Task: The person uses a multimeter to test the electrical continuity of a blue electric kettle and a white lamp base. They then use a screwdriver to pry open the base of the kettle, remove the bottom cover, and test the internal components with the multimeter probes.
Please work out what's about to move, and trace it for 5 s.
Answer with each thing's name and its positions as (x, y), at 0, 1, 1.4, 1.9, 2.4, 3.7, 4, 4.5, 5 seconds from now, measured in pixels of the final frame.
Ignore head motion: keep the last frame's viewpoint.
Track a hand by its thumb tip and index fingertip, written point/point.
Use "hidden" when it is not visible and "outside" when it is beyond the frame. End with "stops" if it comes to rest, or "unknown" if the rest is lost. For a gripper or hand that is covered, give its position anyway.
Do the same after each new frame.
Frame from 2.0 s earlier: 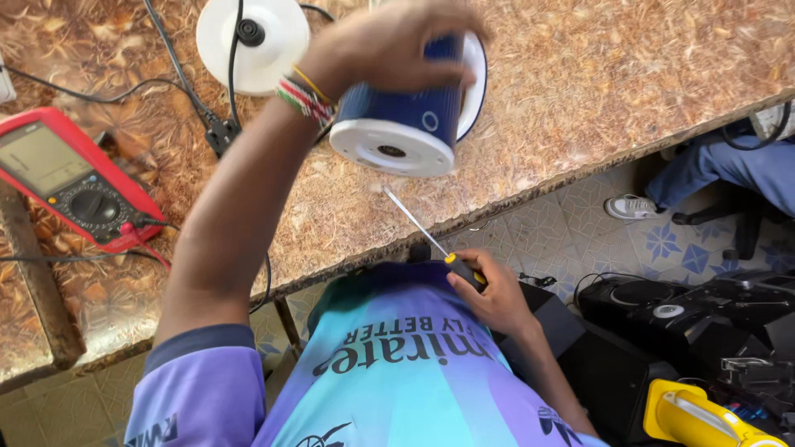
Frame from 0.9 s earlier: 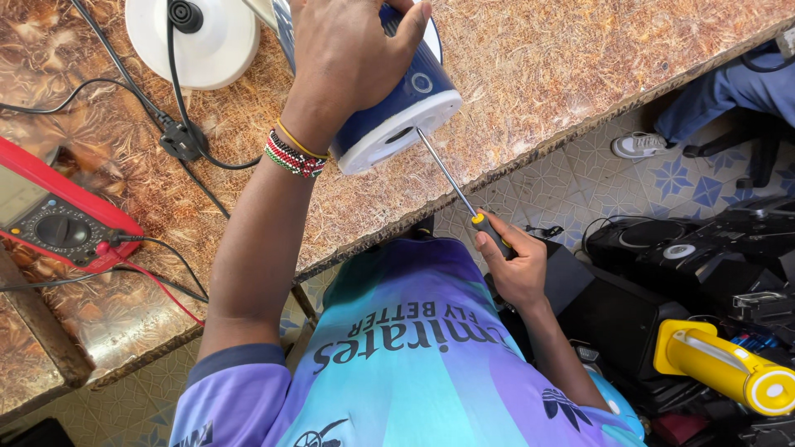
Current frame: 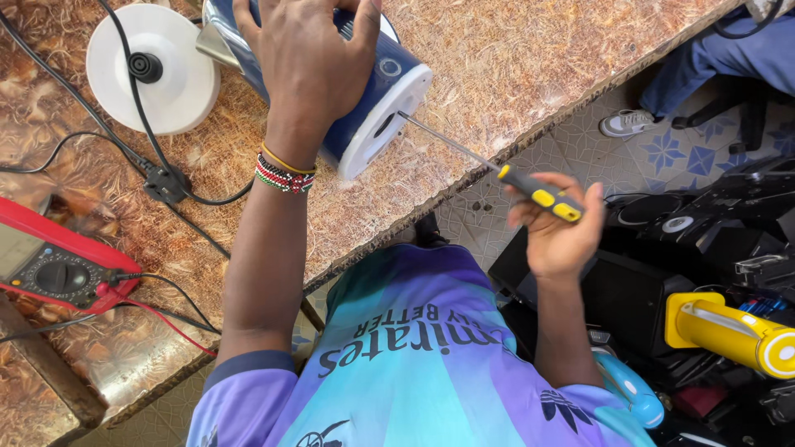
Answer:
blue electric kettle: (333, 77) (331, 75) (324, 69) (322, 67) (319, 56) (302, 41) stops
grey and yellow screwdriver: (503, 171) (501, 172) (492, 179) (490, 178) (490, 182) (495, 178) (508, 186) (478, 180) (481, 185)
white kettle bottom cover: (385, 123) (382, 124) (380, 123) (379, 124) (378, 116) (375, 99) stops
left hand: outside/(358, 19) outside/(359, 20) outside/(354, 17) outside/(354, 15) outside/(350, 7) (393, 124)/(406, 109) (391, 140)/(401, 128) (398, 140)/(406, 112) (396, 139)/(406, 119)
right hand: (594, 191)/(535, 189) (546, 207)/(557, 194) (523, 219)/(547, 196) (557, 203)/(537, 183) (538, 219)/(545, 198) (535, 216)/(550, 197) (547, 222)/(560, 202) (521, 217)/(533, 197) (544, 217)/(531, 200)

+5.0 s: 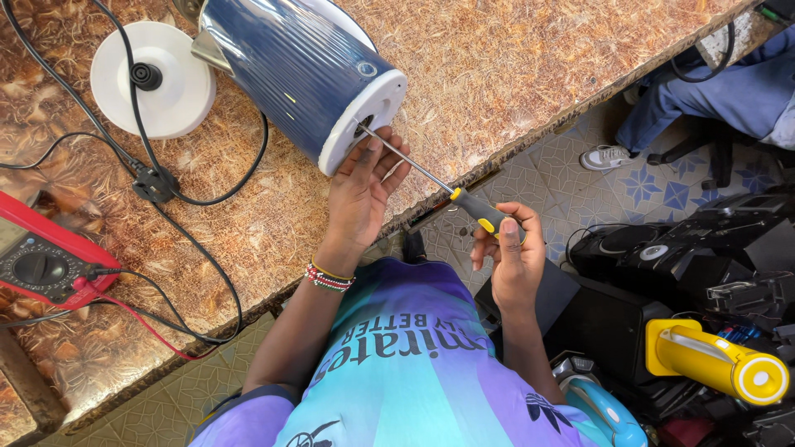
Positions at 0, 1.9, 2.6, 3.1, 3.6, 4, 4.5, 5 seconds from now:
grey and yellow screwdriver: (453, 192) (480, 188) (503, 199) (500, 198) (457, 181) (434, 187) (443, 178) (460, 182)
right hand: (510, 223)/(500, 208) (529, 217)/(518, 214) (543, 233)/(539, 210) (555, 226)/(543, 205) (497, 225)/(518, 199) (501, 212)/(472, 206) (476, 218)/(497, 196) (493, 221)/(516, 199)

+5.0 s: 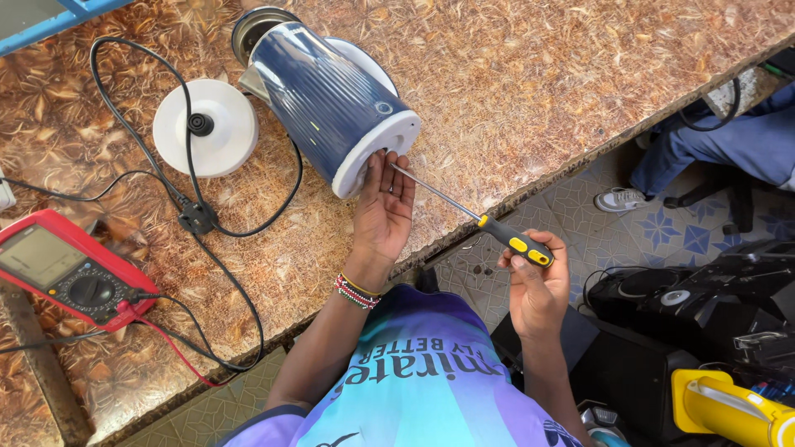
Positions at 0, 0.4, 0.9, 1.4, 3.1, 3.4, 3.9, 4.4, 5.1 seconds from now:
blue electric kettle: (325, 102) (325, 102) (325, 102) (325, 102) (341, 102) (353, 121) (361, 127) (356, 121) (353, 122)
grey and yellow screwdriver: (482, 221) (488, 224) (489, 227) (446, 224) (442, 230) (462, 242) (464, 245) (465, 244) (459, 247)
white kettle bottom cover: (376, 151) (376, 151) (376, 151) (376, 151) (372, 152) (396, 165) stops
left hand: (373, 163)/(384, 153) (372, 161)/(382, 152) (373, 175)/(380, 187) (361, 204)/(378, 191) (309, 40)/(291, 54) (315, 51)/(278, 70) (301, 74)/(307, 82) (296, 55)/(276, 63) (302, 47)/(277, 68)
right hand: (514, 258)/(535, 238) (521, 262)/(542, 240) (523, 265)/(539, 240) (480, 255)/(490, 235) (479, 262)/(486, 249) (526, 256)/(498, 270) (490, 279)/(512, 270) (494, 284)/(517, 266) (494, 286)/(511, 262)

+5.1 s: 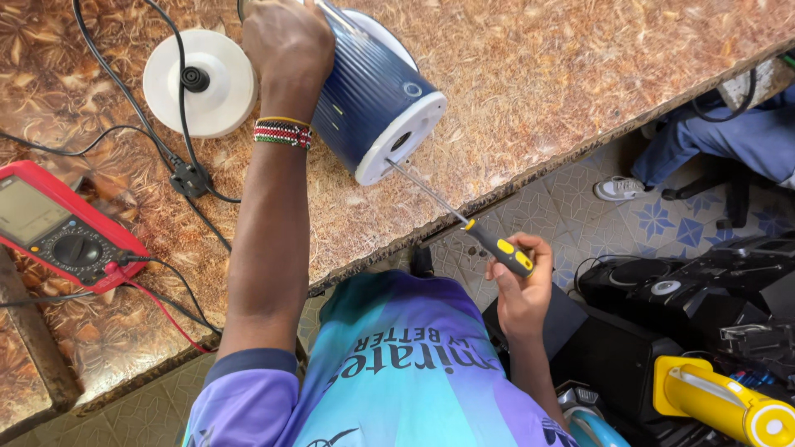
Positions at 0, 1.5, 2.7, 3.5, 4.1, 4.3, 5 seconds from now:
grey and yellow screwdriver: (467, 223) (473, 221) (482, 220) (495, 223) (499, 223) (485, 246) (371, 215)
left hand: outside/(282, 20) (323, 129)/(337, 135) (363, 183)/(377, 188) (400, 165)/(411, 155) (398, 183)/(396, 204) (364, 224)/(386, 232) outside
right hand: (501, 265)/(519, 242) (507, 261)/(514, 235) (522, 250)/(516, 233) (534, 253)/(528, 238) (540, 253)/(531, 238) (536, 258)/(522, 242) (408, 227)/(406, 212)

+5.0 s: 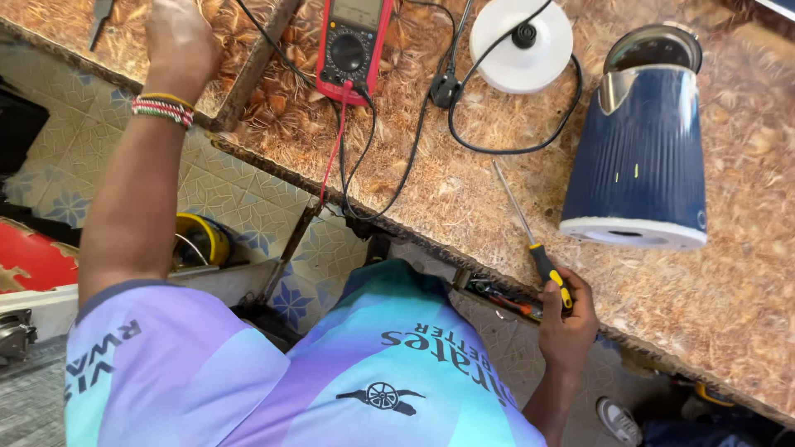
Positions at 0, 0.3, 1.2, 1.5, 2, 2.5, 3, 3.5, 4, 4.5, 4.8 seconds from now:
blue electric kettle: (640, 151) (640, 151) (640, 151) (640, 151) (659, 169) (658, 157) (659, 164) (670, 170) (710, 172) (663, 173) (630, 184)
grey and yellow screwdriver: (534, 246) (536, 245) (421, 157) (407, 121) stops
white kettle bottom cover: (631, 233) (631, 233) (631, 233) (631, 233) (635, 234) (636, 234) (636, 244) (634, 274) (626, 288) (673, 303) (670, 268)
left hand: (196, 31)/(185, 36) (215, 37)/(221, 39) (437, 179)/(413, 129) (422, 170)/(410, 115) (709, 187)/(731, 121) (739, 203)/(729, 192) (735, 201)/(731, 195) (742, 205)/(738, 194) (709, 250)/(736, 192) (579, 210)/(617, 151) (548, 202)/(587, 157)
right hand: (554, 284)/(557, 272) (551, 284)/(559, 272) (414, 235)/(436, 181) (476, 261)/(494, 224) (568, 230)/(737, 252) (598, 212)/(729, 252) (613, 227)/(732, 255) (607, 292)/(718, 285) (636, 309)/(688, 304) (685, 337)/(719, 341) (668, 306)/(720, 312)

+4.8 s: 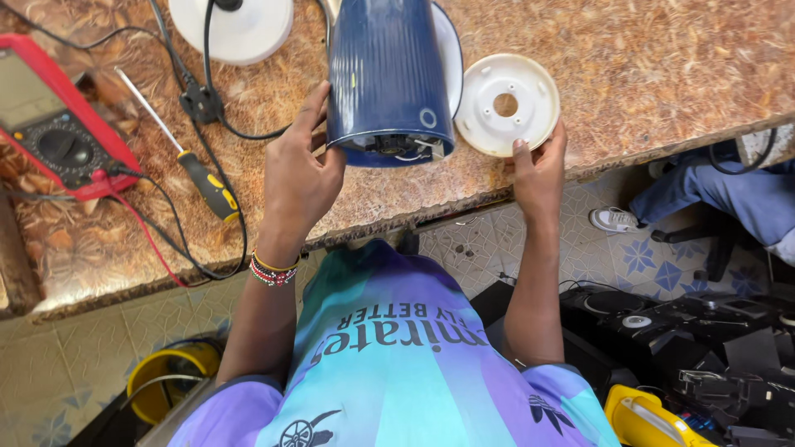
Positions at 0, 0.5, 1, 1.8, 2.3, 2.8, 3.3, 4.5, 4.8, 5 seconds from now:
blue electric kettle: (389, 72) (379, 90) (379, 90) (379, 90) (379, 90) (379, 90) (379, 90) (383, 102) stops
red multimeter probe: hidden hidden hidden hidden (312, 262) (474, 251) (510, 228) (438, 188) (436, 180) (439, 186)
black multimeter probe: hidden hidden hidden hidden hidden hidden (512, 223) (346, 211) (353, 208) (360, 211)
left hand: (336, 144)/(327, 80) (321, 179)/(302, 138) (122, 242)/(150, 254) (271, 264)/(244, 281) (360, 246)/(353, 269) (169, 289)/(179, 335) (322, 323)/(328, 308) (359, 169)/(363, 142) (370, 172)/(375, 145) (379, 179)/(378, 177)
right hand: (522, 140)/(562, 112) (535, 118)/(558, 102) (546, 132)/(544, 126) (536, 154)/(520, 164) (343, 278)/(345, 255) (468, 254)/(455, 242) (560, 253)/(501, 201) (412, 151)/(417, 133) (413, 138)/(422, 133) (416, 149)/(426, 140)

